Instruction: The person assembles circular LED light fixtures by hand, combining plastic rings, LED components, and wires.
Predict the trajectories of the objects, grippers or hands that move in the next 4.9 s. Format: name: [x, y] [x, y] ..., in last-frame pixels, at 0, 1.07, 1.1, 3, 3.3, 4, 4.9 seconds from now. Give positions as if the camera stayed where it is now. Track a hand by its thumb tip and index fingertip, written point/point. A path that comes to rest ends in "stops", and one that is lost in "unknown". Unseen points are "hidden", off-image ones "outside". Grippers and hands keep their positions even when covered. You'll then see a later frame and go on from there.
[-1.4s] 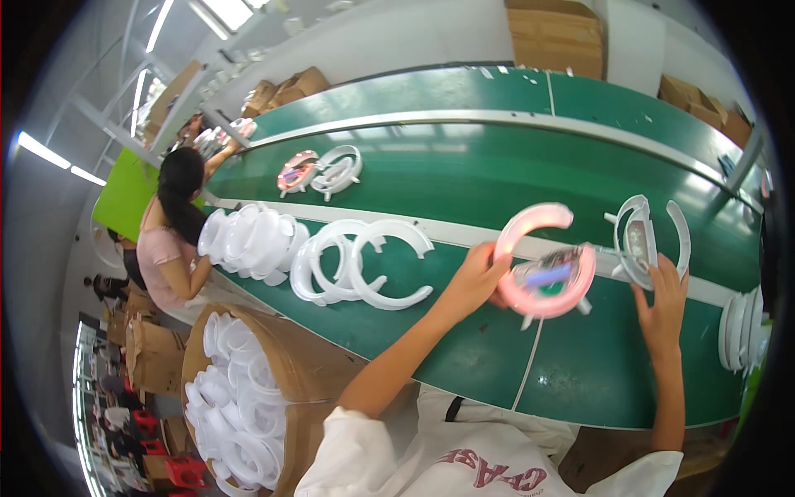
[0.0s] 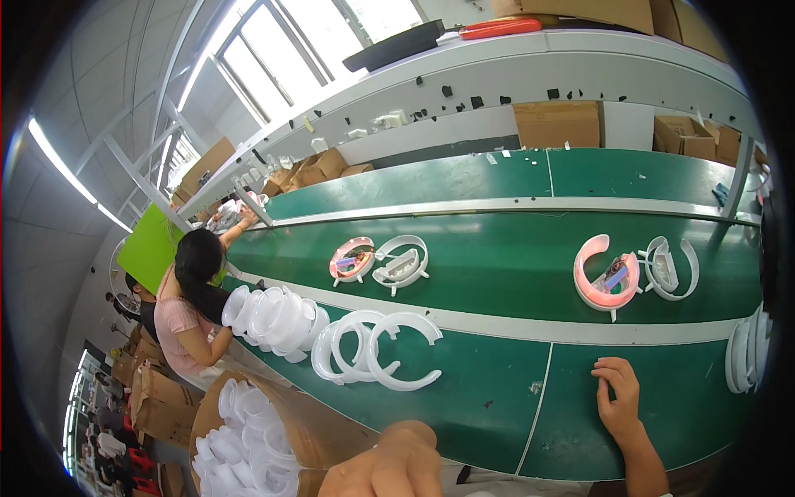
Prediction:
left hand: outside [566, 408]/[565, 393] [567, 408]/[566, 393] unknown

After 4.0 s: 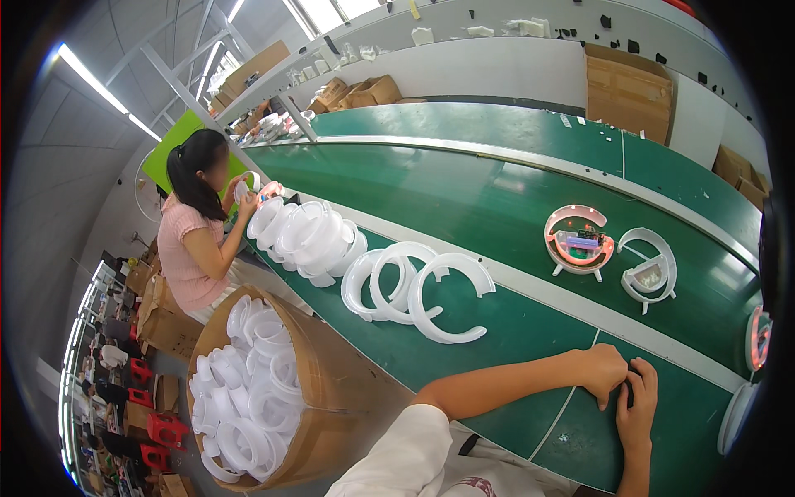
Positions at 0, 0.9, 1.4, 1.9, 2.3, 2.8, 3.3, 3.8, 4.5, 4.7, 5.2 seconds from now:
lit LED ring with battery: [578, 240] [578, 240] [640, 265] [576, 368] [548, 428] [565, 431] [581, 428] [588, 431] [607, 434] [607, 434] [596, 432]
white G-shaped lamp shell: [646, 267] [646, 267] [724, 307] [700, 385] [662, 420] [663, 429] stops
frosted C-shaped diffuser: [451, 298] [451, 298] [451, 298] [451, 298] [451, 298] [451, 298] [451, 298] [509, 334] [652, 431] [674, 424] [655, 425]
left hand: [594, 410]/[598, 393] [598, 411]/[601, 390] [627, 298]/[638, 284] [557, 412]/[568, 408] [517, 467]/[531, 462] [544, 439]/[565, 424] [438, 316]/[424, 296] [460, 338]/[458, 339] [575, 415]/[589, 402] [563, 441]/[578, 431] [568, 475]/[575, 467]
right hand: [627, 389]/[628, 378] [626, 391]/[631, 378] [692, 330]/[702, 312] [655, 435]/[672, 416] [631, 476]/[646, 452] [606, 447]/[616, 433] [624, 439]/[631, 422] [612, 454]/[616, 440] [667, 481]/[673, 463] [679, 479]/[683, 465] [664, 479]/[669, 464]

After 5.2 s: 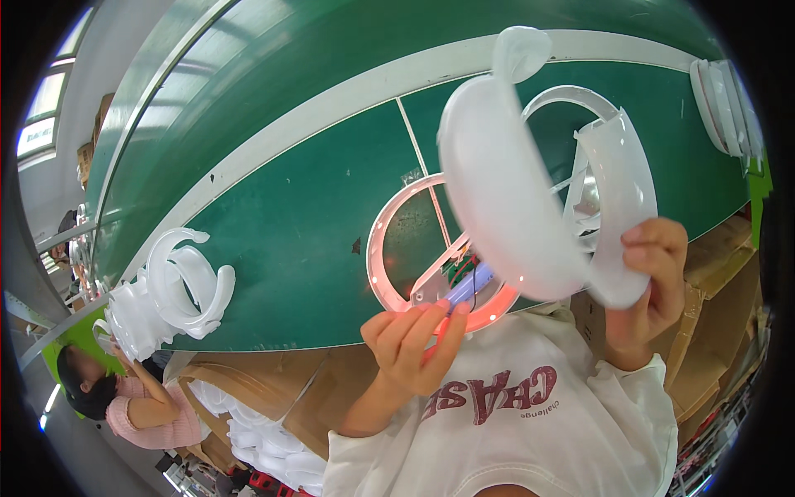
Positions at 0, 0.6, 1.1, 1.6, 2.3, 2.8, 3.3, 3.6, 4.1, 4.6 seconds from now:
lit LED ring with battery: [437, 258] [456, 256] [456, 256] [456, 269] [455, 273] [457, 276] [441, 275] [438, 275] stops
frosted C-shaped diffuser: [540, 186] [437, 291] [440, 292] [446, 278] [448, 278] [450, 278] [438, 274] [437, 276] stops
left hand: [465, 316]/[455, 312] [372, 316]/[329, 283] [369, 305]/[333, 275] [380, 288]/[354, 251] [377, 285]/[363, 246] [385, 291]/[371, 242] [499, 327]/[504, 292] [483, 331]/[497, 293] [487, 328]/[497, 290] [488, 325]/[500, 289]
right hand: [630, 277]/[621, 250] [490, 367]/[470, 364] [477, 371]/[457, 371] [496, 374]/[490, 371] [512, 311]/[528, 300] [514, 320]/[522, 289] [514, 282]/[527, 246] [514, 282]/[523, 249] [512, 301]/[517, 249] [506, 298]/[519, 246]

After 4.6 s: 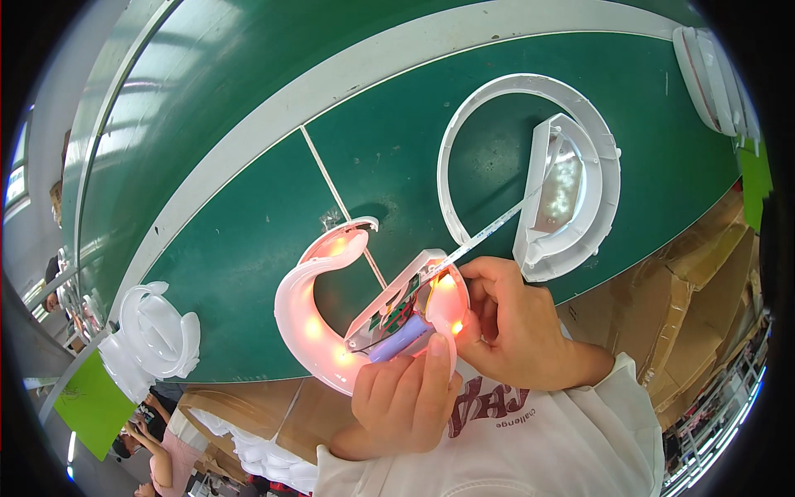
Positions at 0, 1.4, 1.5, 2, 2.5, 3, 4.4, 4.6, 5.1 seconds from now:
lit LED ring with battery: [375, 311] [376, 310] [372, 310] [381, 306] [392, 320] [405, 309] [398, 308] [406, 307] [370, 301]
frosted C-shaped diffuser: [368, 318] [368, 313] [366, 313] [373, 310] [386, 335] [402, 323] [387, 323] [392, 321] [366, 305]
left hand: [435, 359]/[434, 337] [442, 361]/[440, 334] [439, 358]/[436, 333] [285, 301]/[247, 248] [341, 340]/[291, 298] [370, 283]/[355, 223] [320, 390]/[314, 293] [317, 350]/[311, 295] [295, 325]/[281, 291]
right hand: [455, 326]/[465, 270] [453, 327]/[463, 281] [452, 329]/[461, 281] [436, 350]/[458, 272] [468, 346]/[477, 275] [471, 335]/[487, 270] [478, 339]/[458, 258] [478, 339]/[462, 258] [480, 299]/[481, 254]

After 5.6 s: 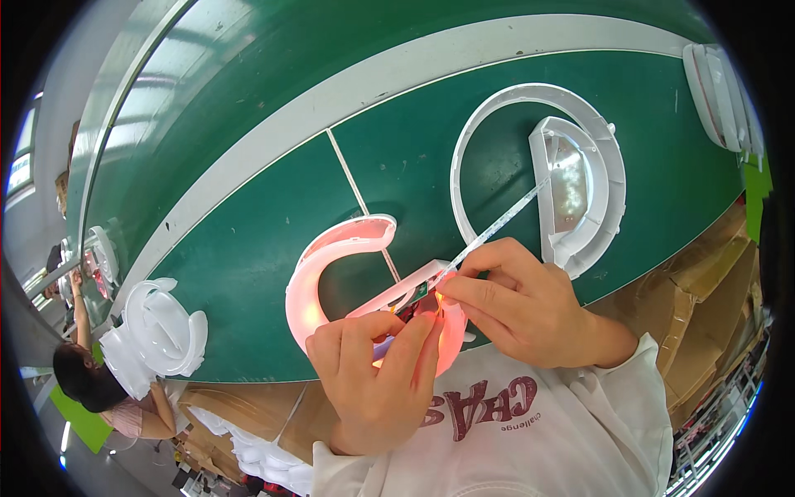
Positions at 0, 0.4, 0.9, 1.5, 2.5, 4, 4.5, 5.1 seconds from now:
lit LED ring with battery: [376, 298] [372, 292] [375, 294] [368, 292] [374, 302] [381, 302] [374, 307] [368, 329]
white G-shaped lamp shell: [540, 178] [540, 178] [540, 178] [540, 178] [540, 178] [540, 178] [540, 178] [544, 207]
frosted C-shaped diffuser: [373, 302] [369, 295] [371, 298] [365, 296] [371, 306] [375, 306] [369, 311] [365, 332]
left hand: [430, 332]/[424, 320] [417, 310]/[404, 304] [421, 312]/[409, 300] [422, 304]/[410, 297] [411, 338]/[420, 307] [434, 348]/[415, 305] [279, 346]/[264, 318] [340, 339]/[306, 292]
right hand: [466, 304]/[453, 285] [467, 312]/[456, 286] [468, 309]/[460, 287] [475, 313]/[457, 288] [499, 308]/[514, 299] [522, 315]/[522, 303] [536, 313]/[538, 291] [549, 252]/[550, 232]

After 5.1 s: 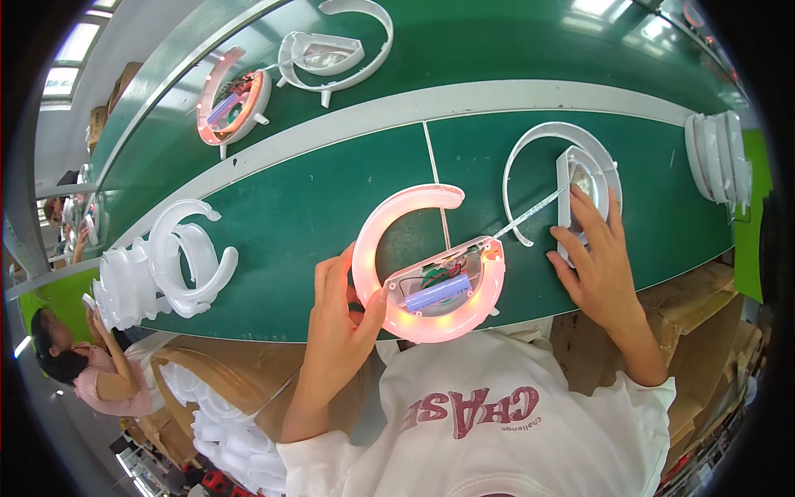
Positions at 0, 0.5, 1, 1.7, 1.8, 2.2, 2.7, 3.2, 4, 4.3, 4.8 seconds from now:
lit LED ring with battery: [429, 265] [538, 42] outside hidden hidden hidden hidden hidden hidden hidden hidden
white G-shaped lamp shell: [564, 193] [616, 26] hidden hidden hidden hidden hidden hidden hidden hidden hidden
frosted C-shaped diffuser: [426, 266] [537, 42] outside hidden hidden hidden hidden hidden hidden hidden hidden
lit LED ring with battery: [232, 99] [232, 99] [232, 99] [374, 186] [409, 231] [430, 246] [430, 246] [433, 255] stops
white G-shaped lamp shell: [335, 47] [335, 47] [335, 47] [539, 149] [562, 189] [570, 215] [560, 198] stops
frosted C-shaped diffuser: [193, 253] [193, 253] [193, 253] [193, 253] [193, 253] [198, 248] [437, 346] [602, 165] [422, 295] [428, 287] [433, 285]
left hand: [382, 293]/[362, 245] [491, 51]/[472, 50] [366, 6]/outside [311, 200]/[299, 179] [352, 242]/[338, 219] [173, 275]/[165, 287] [356, 354]/[340, 364] [356, 241]/[360, 209] [340, 285]/[329, 256] [352, 272]/[343, 244] [365, 275]/[359, 243]
right hand: [560, 256]/[563, 234] [605, 72]/[607, 59] [568, 47]/[567, 20] [572, 222]/[568, 209] [588, 258]/[584, 245] [612, 288]/[610, 267] [560, 332]/[548, 289] [652, 250]/[648, 220] [471, 364]/[456, 360] [473, 359]/[463, 352] [478, 358]/[459, 351]

